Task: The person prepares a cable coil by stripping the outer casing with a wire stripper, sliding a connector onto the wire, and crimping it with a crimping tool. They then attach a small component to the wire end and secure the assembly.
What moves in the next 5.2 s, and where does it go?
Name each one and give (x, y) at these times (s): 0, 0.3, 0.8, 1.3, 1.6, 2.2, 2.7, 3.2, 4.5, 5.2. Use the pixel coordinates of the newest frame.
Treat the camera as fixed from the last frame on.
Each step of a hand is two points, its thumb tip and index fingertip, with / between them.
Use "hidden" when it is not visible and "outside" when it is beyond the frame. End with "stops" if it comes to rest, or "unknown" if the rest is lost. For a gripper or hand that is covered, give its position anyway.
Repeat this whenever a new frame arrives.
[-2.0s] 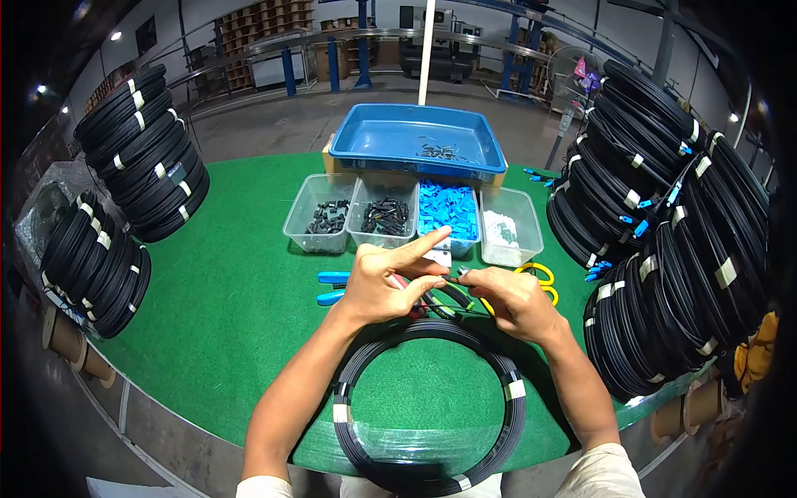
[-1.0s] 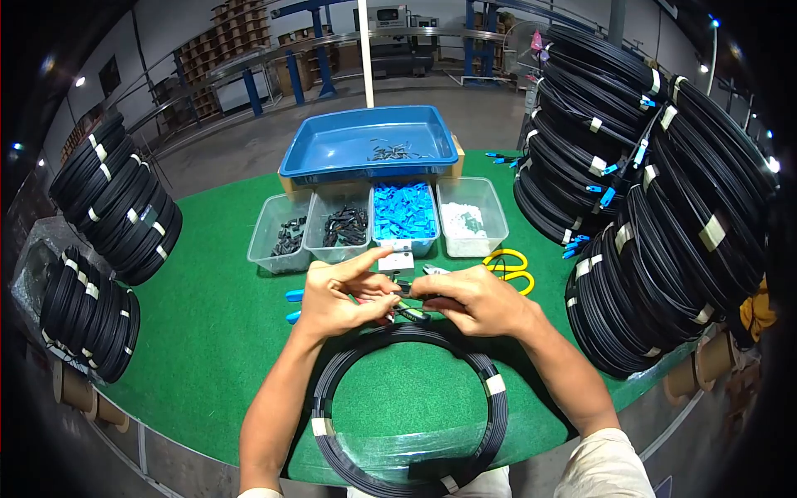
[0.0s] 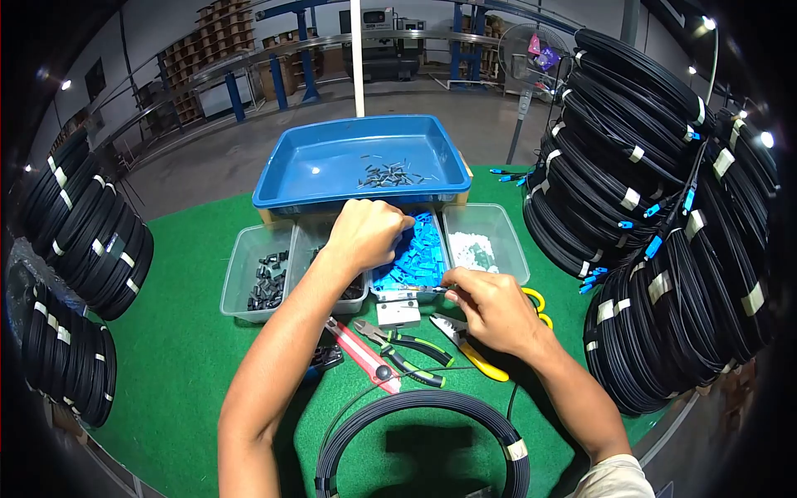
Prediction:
black cable coil: (423, 458) (422, 460) (426, 479) outside outside (427, 496) (430, 497) (430, 496) (453, 450) (463, 450)
blue connector housing: hidden hidden (394, 219) (366, 342) (382, 348) (407, 361) (417, 376) (418, 378) (511, 263) (525, 254)
left hand: (389, 240)/(406, 226) (396, 231)/(412, 223) (401, 230)/(395, 207) (368, 347)/(361, 327) (382, 353)/(375, 337) (414, 368)/(401, 353) (428, 382)/(423, 371) (427, 385)/(426, 370) (471, 248)/(477, 249) (476, 246)/(486, 248)
right hand: (452, 297)/(451, 285) (443, 305)/(442, 296) (467, 315)/(465, 304) (458, 356)/(462, 344) (460, 356)/(463, 346) (456, 363)/(460, 354) (469, 360)/(467, 359) (463, 368)/(459, 363) (538, 279)/(539, 281) (548, 273)/(549, 274)

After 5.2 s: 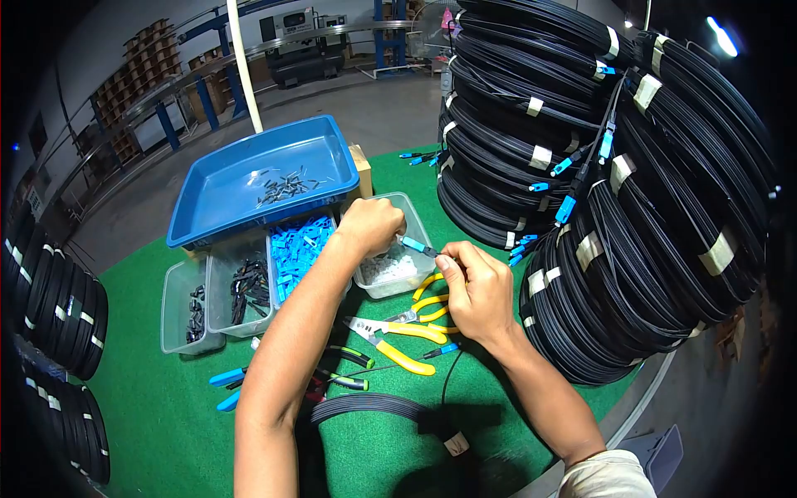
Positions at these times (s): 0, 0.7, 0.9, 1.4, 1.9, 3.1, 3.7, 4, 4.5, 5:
black cable coil: (384, 454) (383, 456) (383, 455) (381, 457) (381, 457) (367, 497) outside stops
blue connector housing: (413, 244) (409, 247) (410, 247) (407, 251) (407, 253) (331, 349) (317, 366) (316, 369) stops
left hand: (381, 240)/(393, 240) (375, 241)/(386, 236) (380, 241)/(392, 236) (385, 252)/(390, 241) (389, 249)/(390, 240) (220, 344)/(221, 336) (292, 376)/(287, 367) (295, 376)/(290, 369) (293, 378)/(290, 371) (289, 379)/(289, 373)
right hand: (443, 259)/(447, 260) (440, 264)/(445, 262) (440, 263)/(444, 262) (436, 266)/(441, 264) (435, 267)/(440, 266) (369, 348)/(372, 338) (356, 367)/(359, 357) (357, 370)/(360, 357) (357, 371)/(358, 361) (355, 374)/(356, 366)

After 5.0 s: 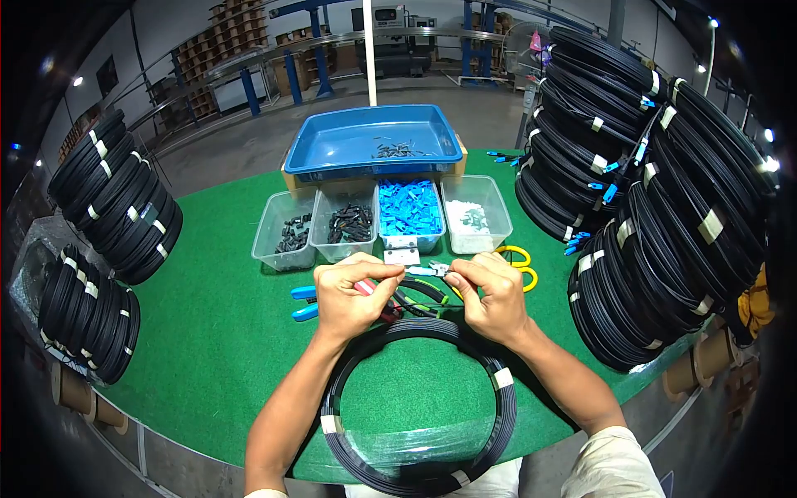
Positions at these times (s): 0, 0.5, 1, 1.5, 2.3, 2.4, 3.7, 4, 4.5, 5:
black cable coil: (418, 406) (419, 407) (419, 406) (419, 405) (419, 408) (419, 409) (418, 407) (418, 439) (389, 461) (371, 411)
blue connector housing: (421, 270) (422, 277) (421, 286) (423, 290) (416, 284) (421, 278) (441, 222) hidden hidden hidden
left hand: (395, 275)/(399, 268) (394, 278)/(395, 264) (399, 286)/(401, 281) (398, 292)/(405, 293) (389, 282)/(391, 279) (382, 275)/(381, 273) (503, 448)/(516, 413) (499, 476)/(519, 420) (352, 486)/(280, 329) (304, 432)/(268, 364)
right hand: (452, 278)/(455, 271) (454, 275)/(455, 268) (452, 280)/(451, 274) (454, 281)/(451, 272) (448, 282)/(449, 272) (450, 278)/(453, 268) (503, 247)/(480, 224) (518, 240)/(514, 214) (472, 340)/(470, 322) (446, 314)/(422, 329)

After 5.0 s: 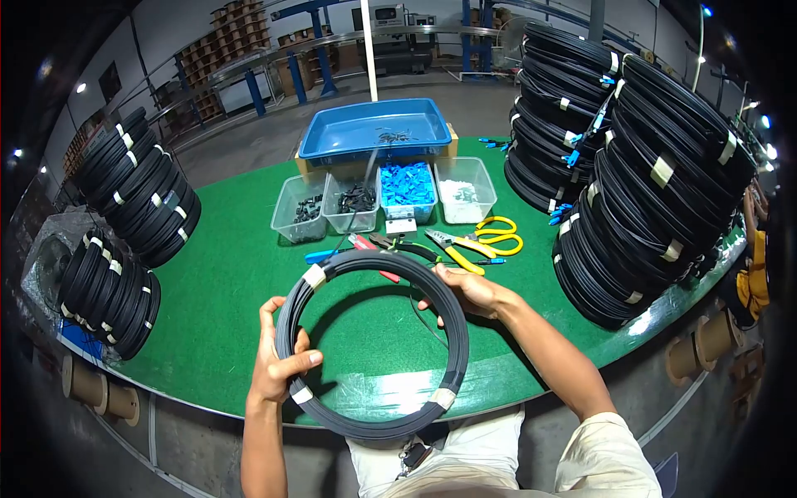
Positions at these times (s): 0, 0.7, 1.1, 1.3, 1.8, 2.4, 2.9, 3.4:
black cable coil: (372, 345) (374, 361) (375, 363) (378, 363) (372, 361) stops
blue connector housing: hidden hidden (553, 277) (574, 296) (338, 329) hidden hidden hidden
left hand: (314, 356)/(286, 301) (308, 377)/(307, 345) (371, 332)/(373, 292) (391, 307)/(396, 282) (320, 217)/(322, 206) (331, 291)/(335, 275) (335, 306)/(334, 290) (332, 314)/(328, 290)
right hand: (436, 264)/(417, 280) (403, 276)/(416, 282) (441, 286)/(455, 289) (477, 274)/(486, 276) (424, 201)/(423, 204) (354, 265)/(363, 269) (357, 217)/(353, 210) (339, 182)/(329, 179)

